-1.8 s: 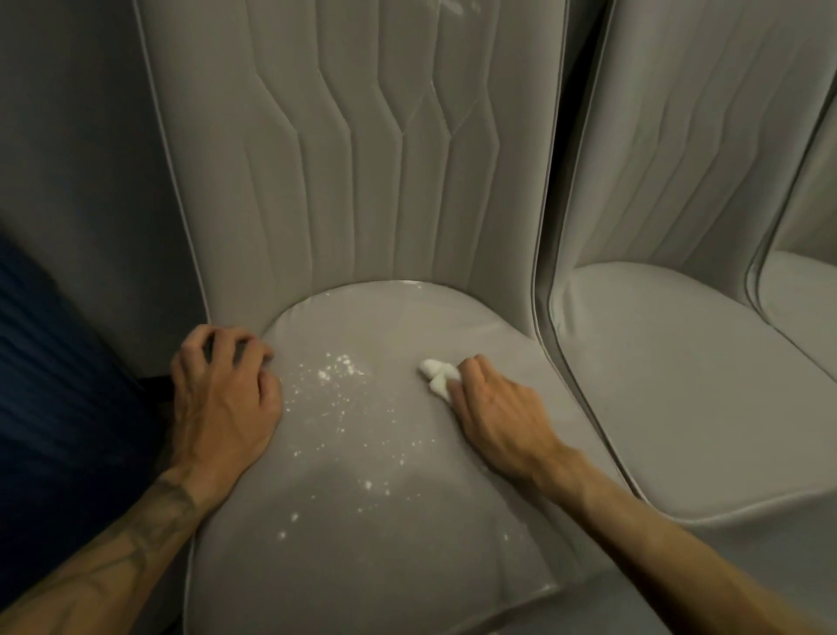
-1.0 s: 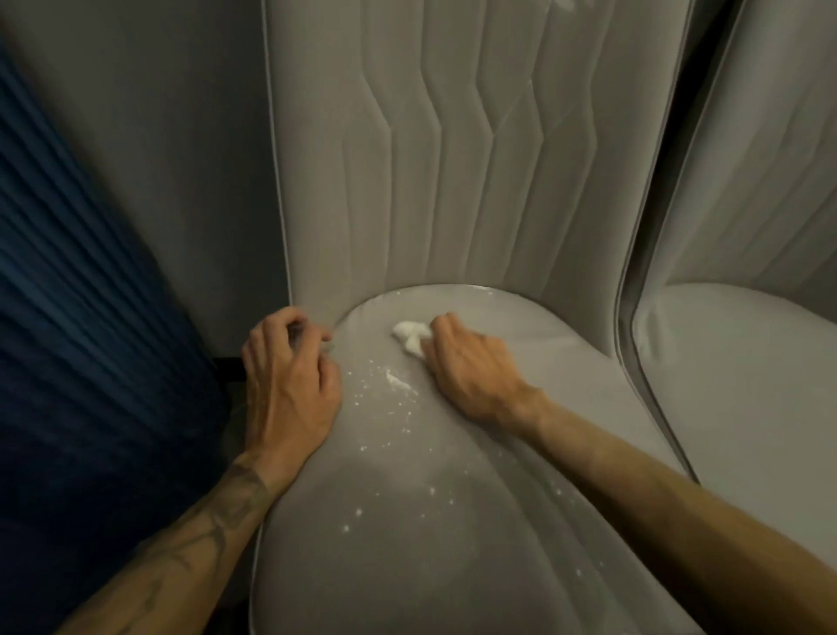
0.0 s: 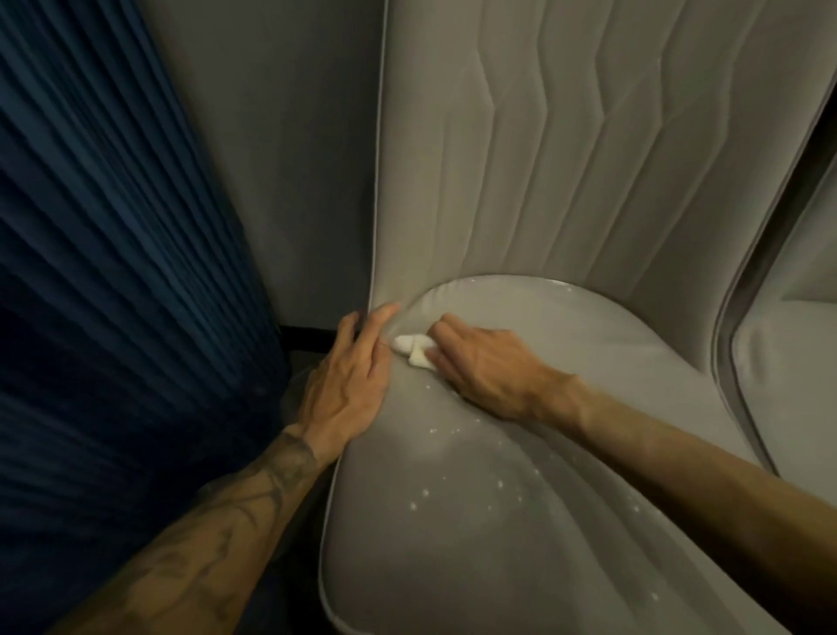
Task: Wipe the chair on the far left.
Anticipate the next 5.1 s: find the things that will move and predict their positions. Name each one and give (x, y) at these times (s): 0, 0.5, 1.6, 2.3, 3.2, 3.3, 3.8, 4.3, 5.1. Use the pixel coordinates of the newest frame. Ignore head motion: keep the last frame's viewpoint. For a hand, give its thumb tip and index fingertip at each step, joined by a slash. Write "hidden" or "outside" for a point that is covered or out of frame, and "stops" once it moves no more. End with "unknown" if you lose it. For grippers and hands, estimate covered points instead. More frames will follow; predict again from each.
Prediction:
crumpled white wipe: (417, 350) (425, 348) (506, 355) (631, 375) (653, 429) (603, 454) (694, 462) (624, 524) (603, 505)
left hand: (382, 338)/(396, 305) (389, 342)/(394, 305) (384, 335)/(391, 302) (403, 337)/(398, 303) stops
right hand: (427, 351)/(443, 354) (433, 351)/(451, 354) (515, 359)/(529, 365) (650, 377)/(663, 388) (659, 441)/(666, 457) (616, 469)/(629, 483) (715, 473)/(725, 492) (641, 541)/(652, 571) (623, 523)/(636, 544)

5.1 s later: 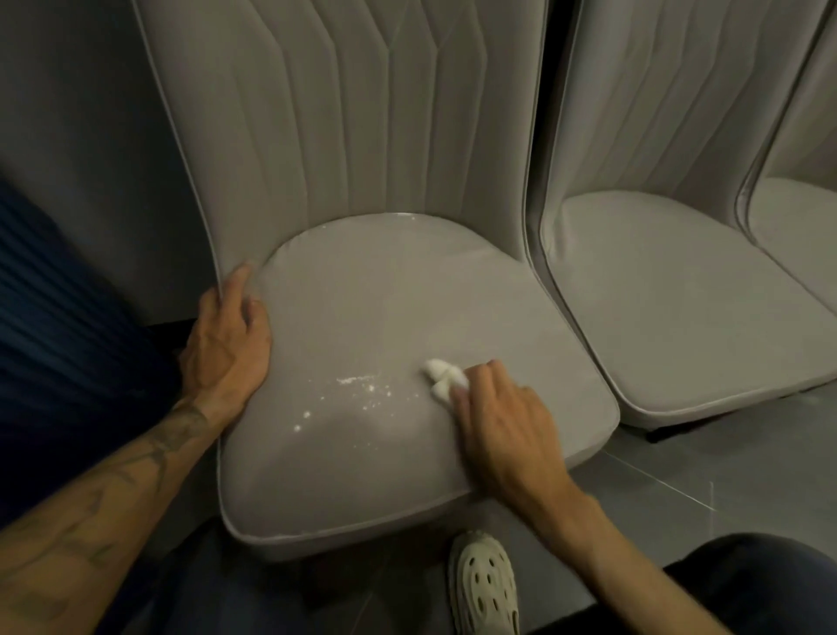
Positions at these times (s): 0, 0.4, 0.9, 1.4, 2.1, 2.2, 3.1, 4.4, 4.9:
crumpled white wipe: (446, 378) (463, 344) (392, 346) (312, 385) (258, 453) (269, 411) (225, 537) (407, 433) (313, 467)
left hand: (254, 297)/(247, 265) (253, 298)/(245, 264) (247, 300)/(245, 265) (242, 304)/(241, 266) (237, 304)/(239, 266) (238, 303)/(238, 265) (238, 303)/(238, 267) (262, 340)/(252, 308) (257, 340)/(251, 309)
right hand: (460, 385)/(473, 398) (478, 348)/(490, 359) (400, 352)/(412, 364) (327, 388)/(341, 394) (274, 445)/(295, 439) (282, 400)/(300, 396) (237, 521)/(264, 508) (421, 444)/(434, 450) (329, 479)/(344, 493)

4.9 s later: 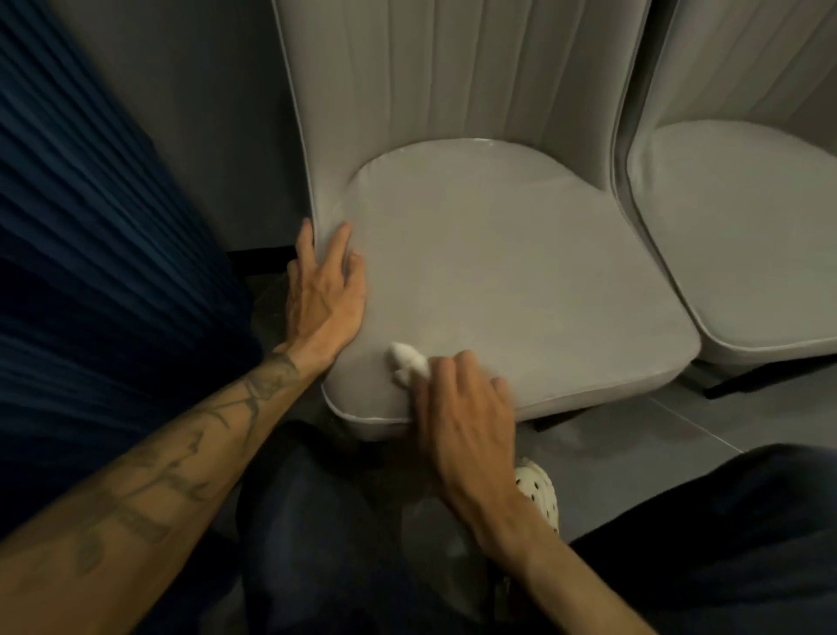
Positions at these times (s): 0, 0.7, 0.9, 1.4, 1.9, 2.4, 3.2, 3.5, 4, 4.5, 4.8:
crumpled white wipe: (409, 363) (335, 406) (318, 410) (426, 329) (488, 188) (518, 143) (469, 138) (455, 139) (472, 136) (430, 138) (421, 141)
left hand: (353, 252)/(344, 224) (346, 254)/(345, 225) (346, 254)/(343, 226) (348, 252)/(345, 224) (363, 240)/(356, 219) (371, 229)/(370, 217) stops
right hand: (424, 373)/(435, 388) (351, 405)/(373, 406) (334, 412)/(354, 403) (440, 335)/(456, 338) (502, 191)/(514, 196) (525, 142)/(530, 153) (471, 132)/(478, 150) (455, 137)/(464, 143) (474, 132)/(478, 141) (425, 133)/(435, 144) (424, 135)/(430, 142)

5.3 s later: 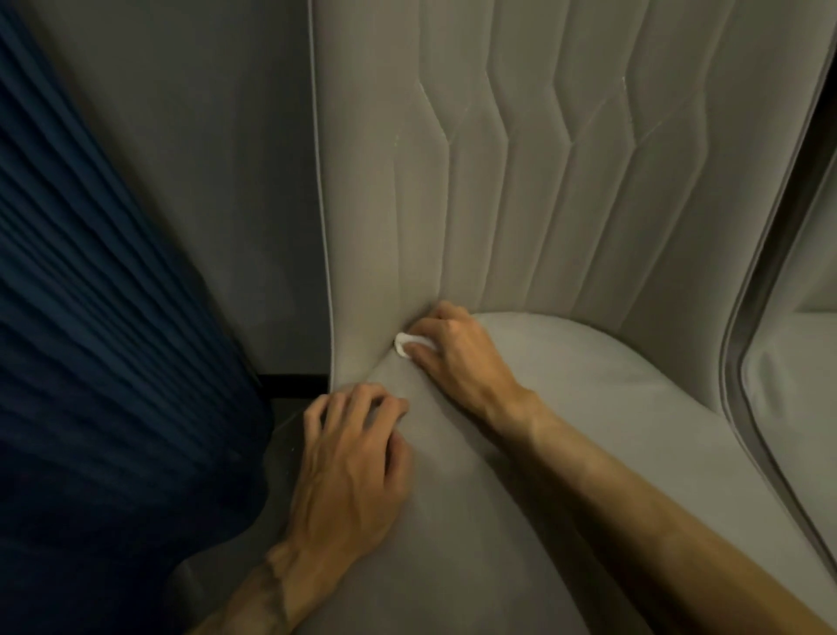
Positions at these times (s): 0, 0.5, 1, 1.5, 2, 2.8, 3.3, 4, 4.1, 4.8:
crumpled white wipe: (411, 344) (504, 318) (508, 316) (428, 331) (422, 334) (417, 324) (601, 14) outside outside outside
left hand: (389, 436)/(400, 415) (392, 434)/(399, 413) (395, 433)/(399, 411) (395, 434)/(398, 414) (396, 435)/(399, 415) (399, 365)/(400, 350) (398, 59)/(393, 24) outside outside outside
right hand: (404, 342)/(412, 348) (508, 318)/(512, 322) (519, 315)/(525, 328) (429, 326)/(438, 343) (429, 331)/(434, 338) (420, 320)/(423, 324) (620, 11)/(623, 17) outside outside outside

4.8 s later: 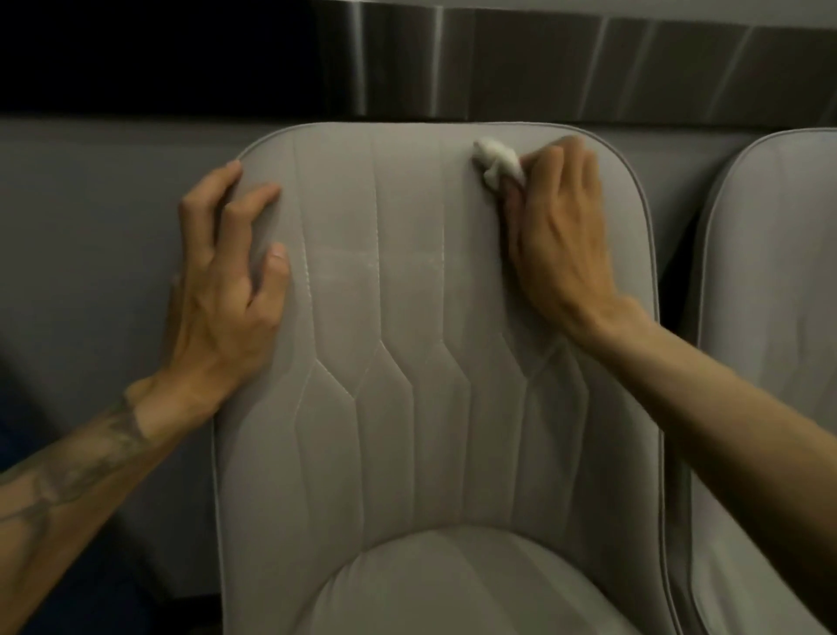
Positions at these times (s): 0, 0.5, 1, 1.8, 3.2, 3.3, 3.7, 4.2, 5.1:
crumpled white wipe: (500, 164) (451, 202) (413, 228) (505, 187) (435, 456) (448, 422) (444, 367) (432, 217) (305, 267)
left hand: (275, 246)/(265, 190) (285, 252)/(273, 191) (285, 252)/(273, 188) (279, 272)/(269, 206) (264, 327)/(256, 260) (265, 327)/(256, 261) (265, 325)/(258, 258) (270, 324)/(265, 260) (273, 328)/(265, 264)
right hand: (509, 176)/(524, 184) (464, 224)/(475, 228) (428, 232)/(444, 231) (513, 207)/(528, 208) (452, 462)/(452, 449) (469, 427)/(470, 415) (465, 376)/(472, 367) (447, 229)/(460, 240) (321, 273)/(341, 279)

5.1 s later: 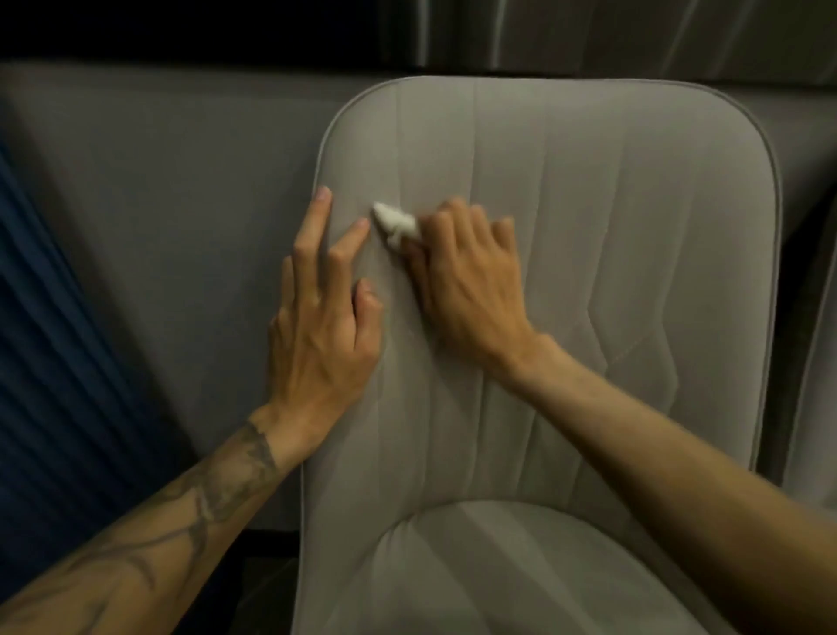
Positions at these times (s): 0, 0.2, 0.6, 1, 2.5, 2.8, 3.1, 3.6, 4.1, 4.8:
crumpled white wipe: (396, 225) (414, 120) (376, 182) (381, 184) (287, 253) (289, 250) (275, 392) (292, 594) outside outside
left hand: (361, 284)/(360, 220) (358, 281)/(339, 201) (353, 279)/(339, 201) (348, 278)/(331, 207) (352, 494)/(290, 416) (355, 553)/(286, 466) (331, 618)/(282, 530) outside/(279, 592) outside outside
right hand: (412, 232)/(428, 240) (428, 136)/(438, 145) (393, 204)/(406, 212) (398, 201)/(414, 210) (305, 268)/(330, 274) (304, 264)/(332, 271) (285, 391)/(321, 388) (308, 588)/(331, 588) outside unknown

